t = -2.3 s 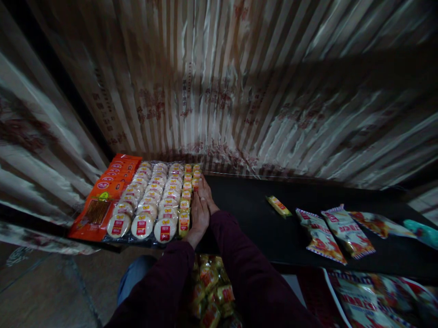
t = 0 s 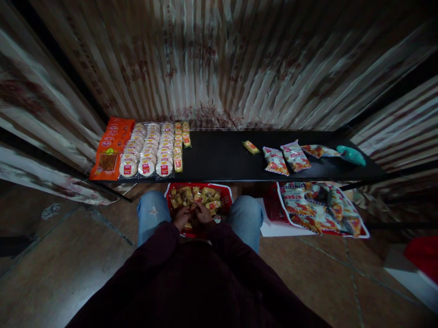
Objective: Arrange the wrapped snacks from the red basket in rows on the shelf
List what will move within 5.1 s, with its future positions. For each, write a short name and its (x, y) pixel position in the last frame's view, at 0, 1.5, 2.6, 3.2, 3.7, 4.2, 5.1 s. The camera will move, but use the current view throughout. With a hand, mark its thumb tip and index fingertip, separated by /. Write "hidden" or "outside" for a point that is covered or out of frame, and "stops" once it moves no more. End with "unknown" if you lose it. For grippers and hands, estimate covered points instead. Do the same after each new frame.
left hand: (191, 215)/(191, 208) (195, 203)/(193, 196) (197, 199)/(194, 195) stops
right hand: (197, 211)/(192, 202) (202, 199)/(205, 189) (202, 196)/(201, 190) (203, 196)/(202, 190) (202, 195)/(200, 189) (199, 198)/(196, 191) (199, 198)/(198, 193)

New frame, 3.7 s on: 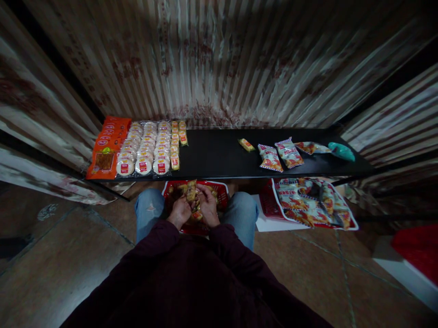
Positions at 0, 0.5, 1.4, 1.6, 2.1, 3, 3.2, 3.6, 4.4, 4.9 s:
small yellow wrapped snack with red label: (192, 191) (191, 191) (192, 186) (193, 187) (193, 187) (193, 174) (193, 167) (193, 158) (188, 147) (186, 143)
left hand: (191, 196)/(191, 190) (190, 195)/(191, 191) (193, 193)/(189, 191) (191, 193)/(190, 190) (191, 195)/(190, 189) (189, 184)/(189, 177) (189, 178)/(190, 170) (190, 168)/(191, 162) (190, 153)/(191, 150) (190, 150)/(189, 146)
right hand: (199, 192)/(197, 186) (195, 195)/(193, 188) (196, 194)/(195, 190) (195, 194)/(194, 190) (195, 194)/(195, 188) (194, 180)/(194, 174) (194, 174)/(193, 168) (193, 167)/(193, 161) (192, 154)/(190, 150) (190, 150)/(188, 146)

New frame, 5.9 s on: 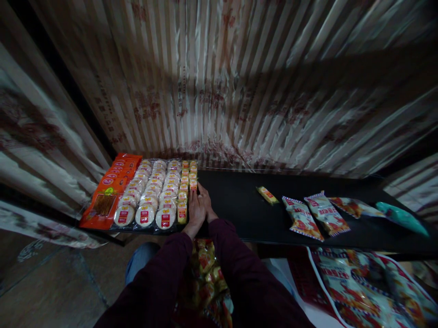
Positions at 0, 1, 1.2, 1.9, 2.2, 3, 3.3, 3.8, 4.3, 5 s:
small yellow wrapped snack with red label: hidden hidden hidden hidden hidden (188, 275) (188, 279) (197, 283) (198, 277) (201, 267)
left hand: (199, 197)/(196, 190) (206, 228)/(209, 219) (204, 255)/(208, 244) (195, 313)/(201, 285) (193, 309)/(198, 288) (191, 275)/(191, 278) (187, 273)/(189, 272) (196, 292)/(197, 273) (198, 291)/(194, 278) (203, 281)/(198, 269)
right hand: (197, 194)/(195, 184) (204, 222)/(199, 212) (201, 244)/(196, 230) (202, 291)/(201, 270) (204, 285)/(199, 268) (207, 275)/(204, 265) (196, 282)/(195, 267) (204, 274)/(201, 266) (201, 278)/(201, 266) (206, 277)/(204, 260)

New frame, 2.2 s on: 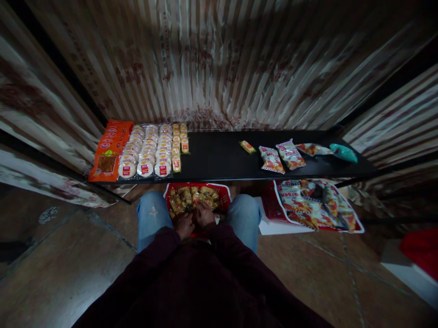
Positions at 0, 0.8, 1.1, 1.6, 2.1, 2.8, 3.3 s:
small yellow wrapped snack with red label: hidden (187, 206) (187, 210) (194, 210) (194, 205) (195, 196) (197, 192)
left hand: (192, 225)/(195, 215) (189, 206)/(189, 209) (186, 205)/(188, 206) (193, 213)/(193, 205) (194, 211)/(191, 207) (197, 203)/(194, 198) (198, 201)/(195, 195)
right hand: (199, 212)/(195, 203) (201, 205)/(198, 200) (193, 209)/(192, 202) (198, 203)/(196, 201) (197, 205)/(196, 200) (199, 200)/(198, 193) (199, 196)/(200, 189)

